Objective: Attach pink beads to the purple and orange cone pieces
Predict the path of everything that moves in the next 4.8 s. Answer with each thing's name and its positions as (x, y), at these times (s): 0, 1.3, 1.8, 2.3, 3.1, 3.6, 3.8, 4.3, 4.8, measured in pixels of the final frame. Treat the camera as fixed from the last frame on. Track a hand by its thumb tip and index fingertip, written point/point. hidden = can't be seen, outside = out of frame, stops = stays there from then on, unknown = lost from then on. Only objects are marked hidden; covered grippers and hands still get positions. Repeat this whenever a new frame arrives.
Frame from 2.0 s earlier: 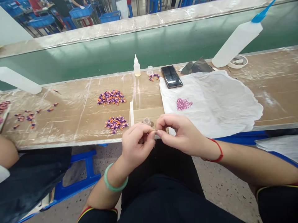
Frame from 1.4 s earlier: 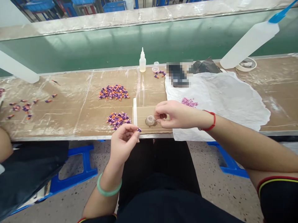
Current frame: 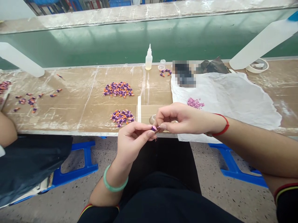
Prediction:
purple and orange cone piece: (154, 129) (159, 128) (158, 130) (133, 121) hidden hidden hidden hidden hidden
purple and orange cone piece: hidden hidden hidden hidden hidden (112, 93) (124, 108) (144, 132) (160, 139)
left hand: (158, 131)/(151, 129) (158, 131)/(156, 130) (156, 128)/(157, 126) (132, 123)/(133, 122) (110, 95)/(110, 95) (116, 93)/(109, 92) (130, 108)/(121, 107) (149, 135)/(142, 131) (163, 136)/(160, 140)
right hand: (159, 129)/(162, 130) (164, 129)/(168, 133) (167, 132)/(177, 133) (185, 112)/(182, 117) (193, 114)/(192, 118) (209, 111)/(205, 113) (197, 113)/(194, 114) (195, 112)/(193, 114) (193, 111)/(191, 115)

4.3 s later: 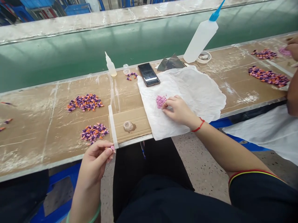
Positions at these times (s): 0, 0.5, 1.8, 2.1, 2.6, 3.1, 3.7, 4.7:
purple and orange cone piece: (112, 148) (132, 149) hidden (151, 140) (150, 143) (142, 142) (134, 142) (123, 142)
tiny pink bead: hidden hidden (152, 136) (152, 136) (151, 136) (151, 136) hidden (131, 140)
left hand: (117, 150)/(111, 147) (134, 145)/(133, 149) (150, 136)/(150, 142) (150, 136)/(149, 142) (155, 134)/(149, 144) (148, 135)/(147, 145) (135, 135)/(135, 143) (128, 140)/(129, 146)
right hand: (164, 109)/(163, 111) (163, 109)/(162, 113) (153, 132)/(156, 139) (154, 133)/(158, 140) (154, 136)/(155, 143) (153, 135)/(157, 140) (148, 135)/(151, 139) (134, 139)/(136, 143)

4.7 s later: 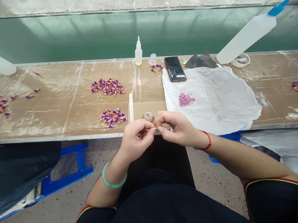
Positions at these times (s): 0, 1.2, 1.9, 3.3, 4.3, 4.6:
purple and orange cone piece: (147, 129) (139, 122) (153, 126) (160, 128) hidden hidden
tiny pink bead: (156, 129) hidden (157, 126) (163, 128) hidden hidden
left hand: (154, 128)/(153, 134) (143, 124)/(139, 122) (158, 129)/(150, 127) (166, 130)/(158, 130) (109, 104)/(109, 103) (105, 95)/(105, 95)
right hand: (159, 129)/(162, 133) (154, 115)/(159, 115) (158, 126)/(161, 128) (164, 126)/(169, 132) (182, 113)/(181, 118) (185, 113)/(181, 116)

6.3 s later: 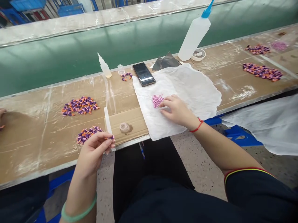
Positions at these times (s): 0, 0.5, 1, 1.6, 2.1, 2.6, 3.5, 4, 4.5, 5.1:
purple and orange cone piece: (112, 138) (121, 145) (129, 152) (152, 147) (147, 140) (145, 146) (147, 138) (144, 141) (140, 148) (132, 150)
tiny pink bead: hidden hidden hidden (150, 128) (145, 134) hidden hidden hidden (140, 140) (136, 141)
left hand: (116, 141)/(112, 137) (122, 145)/(119, 147) (132, 149)/(129, 150) (151, 143)/(154, 130) (148, 135)/(147, 136) (145, 140)/(149, 135) (149, 132)/(146, 135) (146, 137)/(144, 141) (145, 142)/(140, 146) (133, 141)/(133, 148)
right hand: (162, 110)/(159, 111) (161, 110)/(161, 113) (158, 110)/(160, 113) (150, 127)/(154, 131) (146, 131)/(146, 136) (149, 133)/(148, 135) (145, 128)/(146, 136) (145, 134)/(147, 139) (143, 138)/(146, 144) (133, 141)/(135, 148)

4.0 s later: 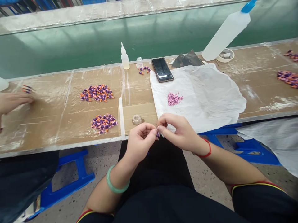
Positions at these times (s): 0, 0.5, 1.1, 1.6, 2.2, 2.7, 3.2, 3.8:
purple and orange cone piece: (158, 134) (153, 139) (146, 140) (141, 137) (135, 133) (130, 129) (127, 128) (132, 133)
tiny pink bead: hidden (154, 132) (151, 132) (148, 133) (147, 131) hidden hidden (138, 131)
left hand: (161, 130)/(157, 134) (159, 134)/(153, 138) (149, 131)/(145, 138) (143, 135)/(150, 140) (133, 132)/(137, 134) (131, 130)/(132, 131) (130, 129)/(128, 128) (135, 135)/(133, 132)
right hand: (159, 127)/(161, 132) (157, 130)/(160, 137) (148, 132)/(149, 139) (149, 135)/(151, 138) (148, 129)/(151, 133) (142, 118)/(145, 117) (141, 118)/(144, 119) (137, 132)/(143, 134)

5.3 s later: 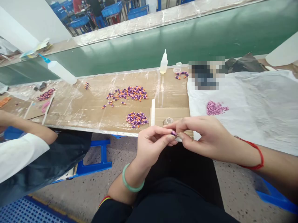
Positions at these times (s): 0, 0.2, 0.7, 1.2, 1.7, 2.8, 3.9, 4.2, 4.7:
purple and orange cone piece: (174, 133) (173, 132) (159, 129) hidden hidden hidden hidden hidden hidden
purple and orange cone piece: hidden hidden hidden hidden (121, 102) (164, 138) (203, 146) (203, 147) hidden
tiny pink bead: hidden hidden hidden hidden hidden hidden (213, 130) (210, 133) (205, 136)
left hand: (178, 136)/(171, 135) (178, 135)/(171, 133) (159, 130)/(156, 128) (120, 108)/(123, 105) (125, 103)/(126, 103) (171, 140)/(165, 140) (212, 139)/(208, 132) (212, 140)/(207, 137) (210, 137)/(200, 141)
right hand: (178, 133)/(180, 142) (177, 133)/(182, 141) (198, 124)/(191, 127) (217, 124)/(209, 126) (228, 122)/(220, 126) (214, 115)/(212, 116) (214, 129)/(213, 130) (214, 133)/(207, 138) (205, 136)/(202, 139)

